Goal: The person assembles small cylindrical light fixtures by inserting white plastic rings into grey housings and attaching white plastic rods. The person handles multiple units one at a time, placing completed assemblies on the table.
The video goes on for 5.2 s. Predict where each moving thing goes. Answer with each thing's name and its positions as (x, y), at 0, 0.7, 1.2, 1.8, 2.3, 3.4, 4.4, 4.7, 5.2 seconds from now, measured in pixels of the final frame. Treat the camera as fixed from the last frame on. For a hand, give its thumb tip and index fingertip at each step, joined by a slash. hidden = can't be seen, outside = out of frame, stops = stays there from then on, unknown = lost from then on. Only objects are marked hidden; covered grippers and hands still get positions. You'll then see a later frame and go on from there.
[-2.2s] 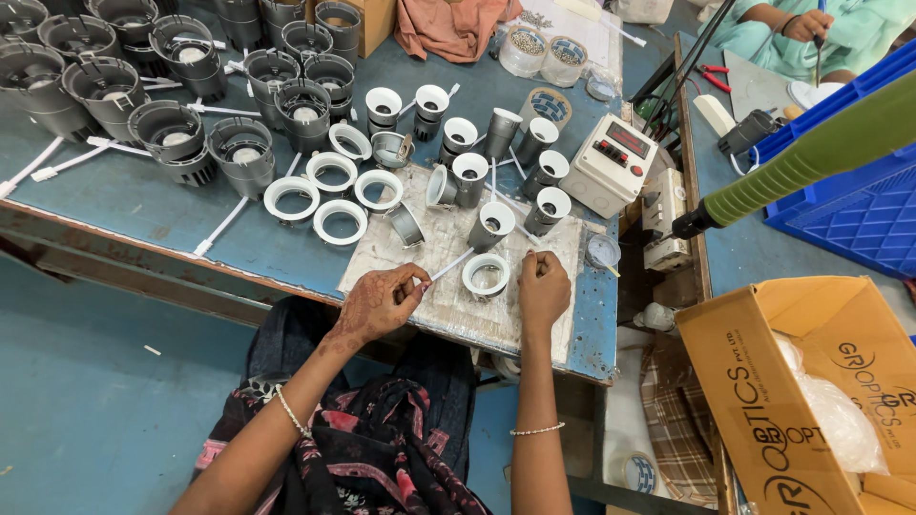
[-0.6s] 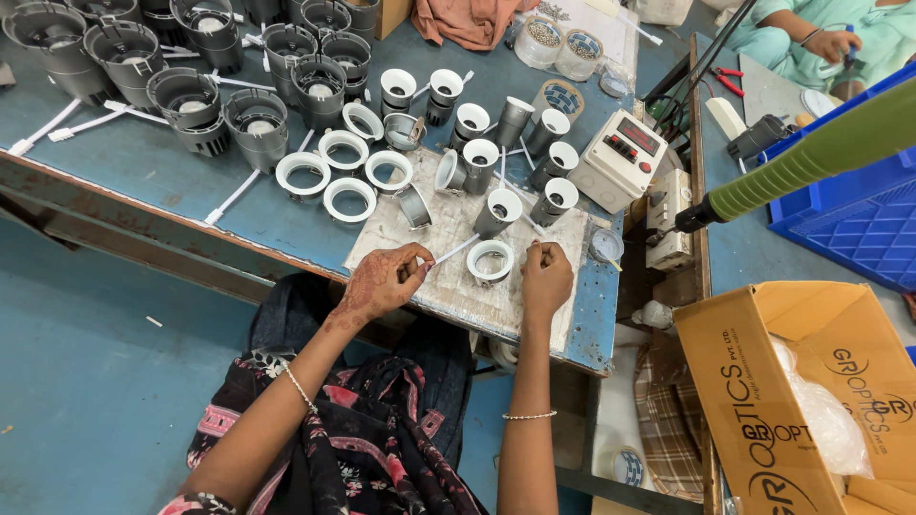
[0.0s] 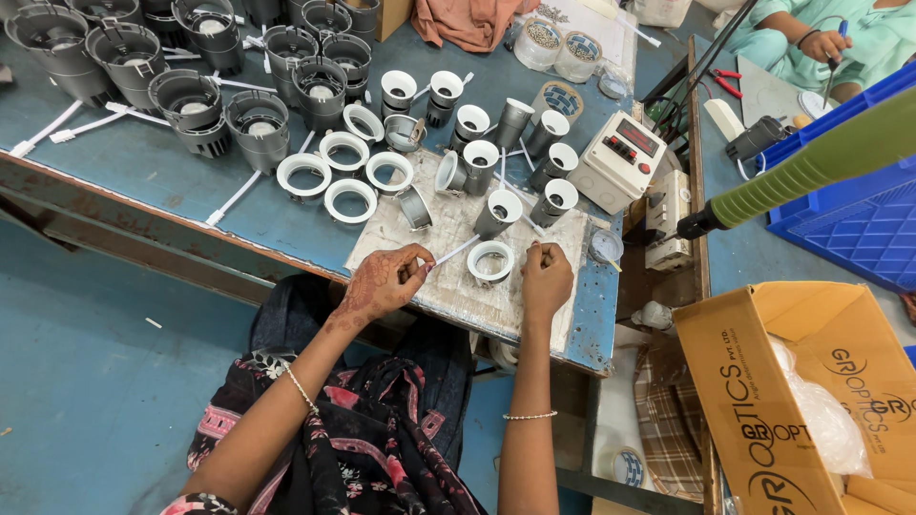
grey light housing with white reflector and lead: (498, 213) (498, 213) (498, 213) (498, 213) (498, 213) (555, 216) (521, 315) (488, 339) (493, 337)
white trim ring with grey collar: (349, 202) (349, 202) (349, 202) (349, 202) (348, 202) (336, 216) (440, 298) (454, 343) (458, 347)
left hand: (429, 270)/(430, 264) (429, 270)/(430, 264) (429, 270)/(430, 265) (423, 259)/(425, 253) (380, 227)/(359, 204) (359, 234)/(317, 202) (449, 337)/(435, 242) (451, 380)/(464, 265) (449, 386)/(468, 270)
right hand: (537, 243)/(530, 256) (536, 242)/(529, 255) (537, 242)/(530, 254) (537, 240)/(531, 253) (532, 239)/(535, 239) (547, 251)/(579, 190) (497, 349)/(534, 322) (488, 380)/(484, 318) (490, 379)/(482, 313)

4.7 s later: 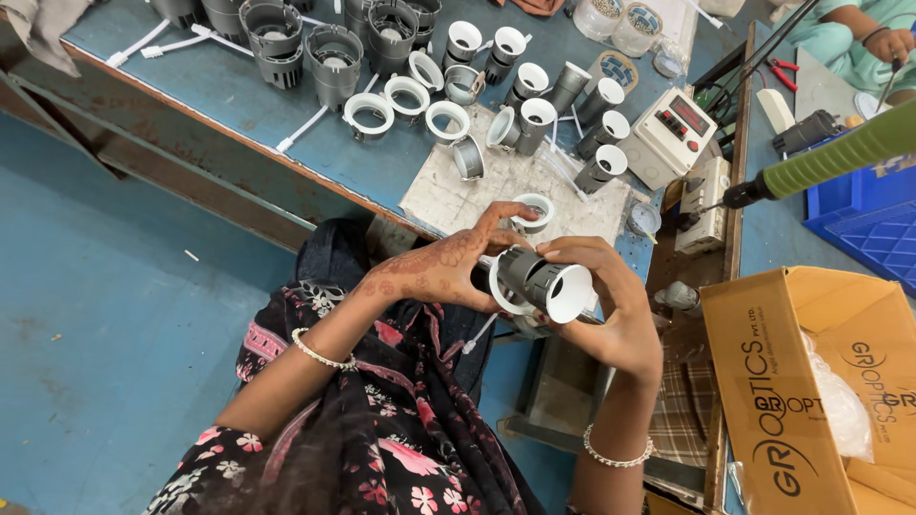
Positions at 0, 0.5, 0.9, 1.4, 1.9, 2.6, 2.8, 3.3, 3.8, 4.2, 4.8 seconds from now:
grey light housing with white reflector and lead: (545, 283) (549, 282) (530, 274) (525, 276) (511, 276) (500, 280) (479, 309) (463, 338) (459, 360) (456, 360) (466, 349)
white trim ring with grey collar: (511, 283) (512, 288) (508, 274) (506, 281) (500, 278) (494, 282) (477, 310) (463, 339) (459, 361) (456, 361) (467, 350)
left hand: (504, 318)/(530, 210) (500, 323)/(531, 216) (510, 313)/(526, 208) (512, 317)/(532, 220) (504, 314)/(526, 216) (494, 315)/(516, 232) (470, 329)/(477, 270) (456, 336)/(447, 326) (451, 354)/(445, 345) (443, 354)/(441, 343) (458, 347)/(452, 335)
right hand: (545, 318)/(553, 258) (548, 317)/(549, 255) (526, 307)/(531, 251) (527, 308)/(528, 248) (514, 309)/(516, 248) (523, 286)/(520, 280) (499, 316)/(500, 313) (473, 347)/(481, 342) (471, 361)/(475, 361) (467, 362)/(473, 363) (476, 359)/(480, 363)

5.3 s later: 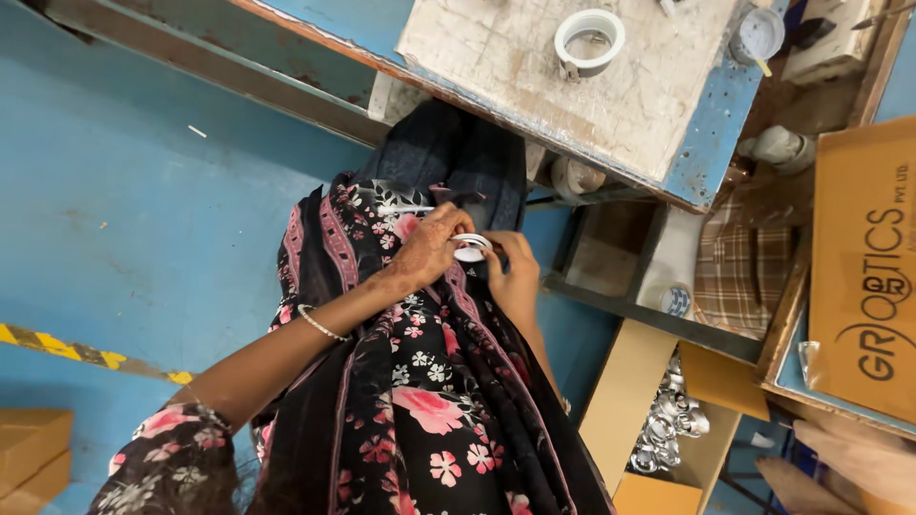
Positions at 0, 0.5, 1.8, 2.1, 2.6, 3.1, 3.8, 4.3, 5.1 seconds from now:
grey light housing with white reflector and lead: (469, 243) (436, 229) (434, 216) (434, 214) (433, 224) (457, 213) (755, 76) outside outside
white trim ring with grey collar: (471, 243) (439, 239) (436, 223) (431, 223) (433, 219) (457, 214) (882, 13) outside outside
left hand: (461, 242)/(470, 233) (423, 249)/(438, 225) (421, 227)/(427, 211) (425, 227)/(428, 212) (425, 226)/(428, 209) (427, 205)/(437, 192) (291, 32)/(298, 24) (336, 9)/outside outside
right hand: (485, 250)/(488, 236) (449, 243)/(448, 233) (444, 226)/(444, 212) (440, 227)/(439, 214) (442, 223)/(444, 210) (459, 260)/(489, 199) (774, 121)/outside outside outside

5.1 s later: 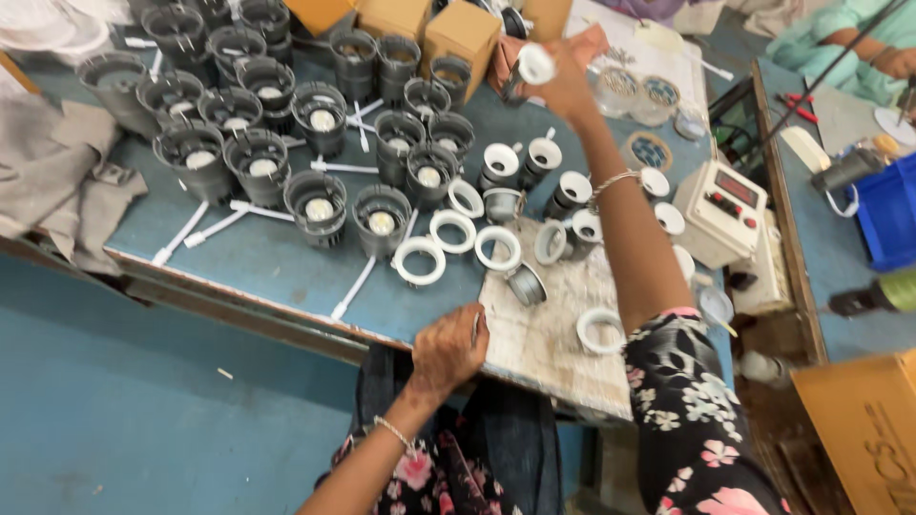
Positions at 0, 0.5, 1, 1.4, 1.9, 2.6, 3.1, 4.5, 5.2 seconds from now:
grey light housing with white reflector and lead: (528, 72) (495, 104) (495, 104) (495, 104) (495, 104) hidden hidden hidden hidden
white trim ring with grey collar: (535, 64) (498, 94) (498, 94) (498, 94) (498, 94) hidden hidden hidden hidden
grey light housing with white reflector and lead: (538, 164) (538, 164) (533, 157) (618, 125) (795, 504) (590, 443) (542, 455) (518, 451) (513, 449)
white trim ring with grey collar: (525, 283) (525, 283) (525, 283) (525, 283) (523, 284) (512, 402) (500, 430) (507, 425) (507, 425)
left hand: (483, 318)/(478, 308) (480, 314)/(476, 304) (478, 314)/(474, 308) (485, 310)/(473, 297) (542, 319)/(532, 289) (519, 460)/(519, 383) (507, 491)/(514, 406) (509, 496)/(517, 410) (515, 492)/(517, 400)
right hand: (517, 92)/(538, 48) (516, 101)/(530, 53) (527, 161)/(535, 137) (628, 116)/(631, 99) outside/(790, 472) (627, 438)/(610, 418) (562, 480)/(564, 414) (541, 490)/(526, 407) (520, 485)/(526, 423)

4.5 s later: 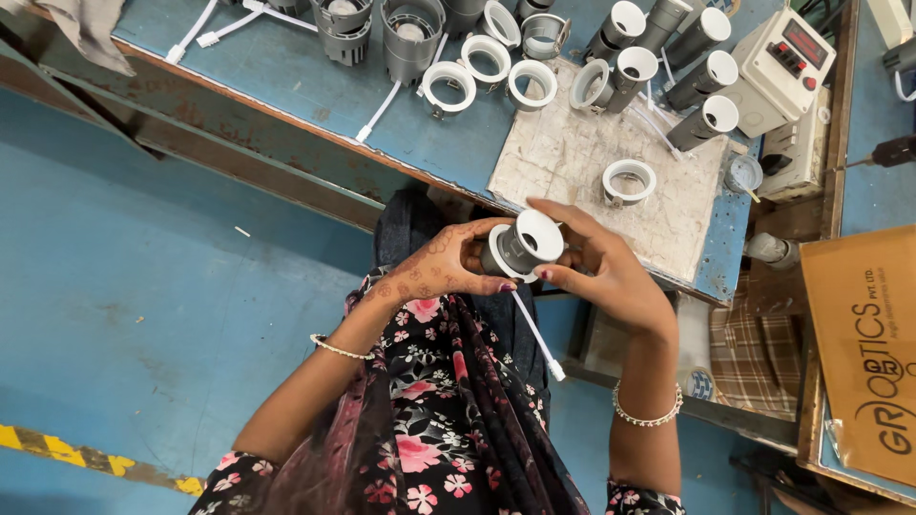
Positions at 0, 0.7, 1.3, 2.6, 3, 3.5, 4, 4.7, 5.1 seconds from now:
grey light housing with white reflector and lead: (524, 243) (518, 247) (508, 253) (485, 307) (477, 315) stops
white trim ring with grey collar: (507, 253) (507, 250) (504, 254) (485, 307) (478, 311) stops
left hand: (507, 293)/(522, 226) (514, 290)/(525, 210) (496, 290)/(508, 220) (476, 302)/(471, 292) (470, 310)/(473, 303) (476, 319)/(471, 305) (470, 307)/(468, 299) (467, 312)/(468, 304) (468, 312)/(474, 299)
right hand: (541, 280)/(535, 211) (519, 281)/(533, 228) (525, 260)/(532, 254) (488, 314)/(500, 308) (490, 313)/(487, 301) (486, 315)/(485, 309) (485, 309)/(493, 296) (481, 311)/(480, 300) (487, 314)/(486, 306)

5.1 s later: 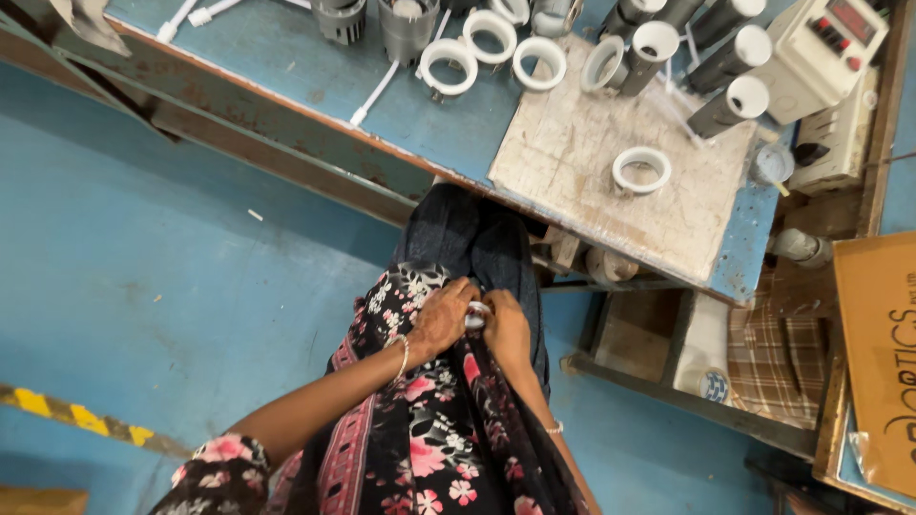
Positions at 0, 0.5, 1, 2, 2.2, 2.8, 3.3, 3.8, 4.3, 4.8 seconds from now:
grey light housing with white reflector and lead: (475, 316) (480, 313) (478, 292) (659, 173) outside outside outside outside hidden hidden
white trim ring with grey collar: (478, 309) (482, 303) (477, 292) (674, 176) outside outside outside outside hidden hidden
grey light housing with white reflector and lead: (646, 57) (646, 57) (646, 57) (646, 57) (646, 57) (646, 57) (656, 63) (831, 143) (765, 224) (702, 266)
white trim ring with grey collar: (640, 172) (640, 172) (640, 172) (640, 172) (640, 172) (640, 172) (640, 172) (633, 182) (553, 198) (527, 228)
left hand: (468, 308)/(475, 295) (482, 314)/(476, 294) (470, 286)/(466, 278) (461, 242)/(454, 242) (441, 238)/(434, 231) (368, 204)/(362, 211) (543, 157)/(533, 123) (648, 209)/(629, 150) (570, 230)/(559, 167) (548, 255)/(526, 198)
right hand: (488, 311)/(487, 302) (491, 305)/(488, 297) (487, 303)/(495, 296) (691, 160)/(699, 154) outside outside (656, 45)/(688, 25) outside/(889, 128) (834, 272)/(809, 211) (661, 302)/(762, 277)

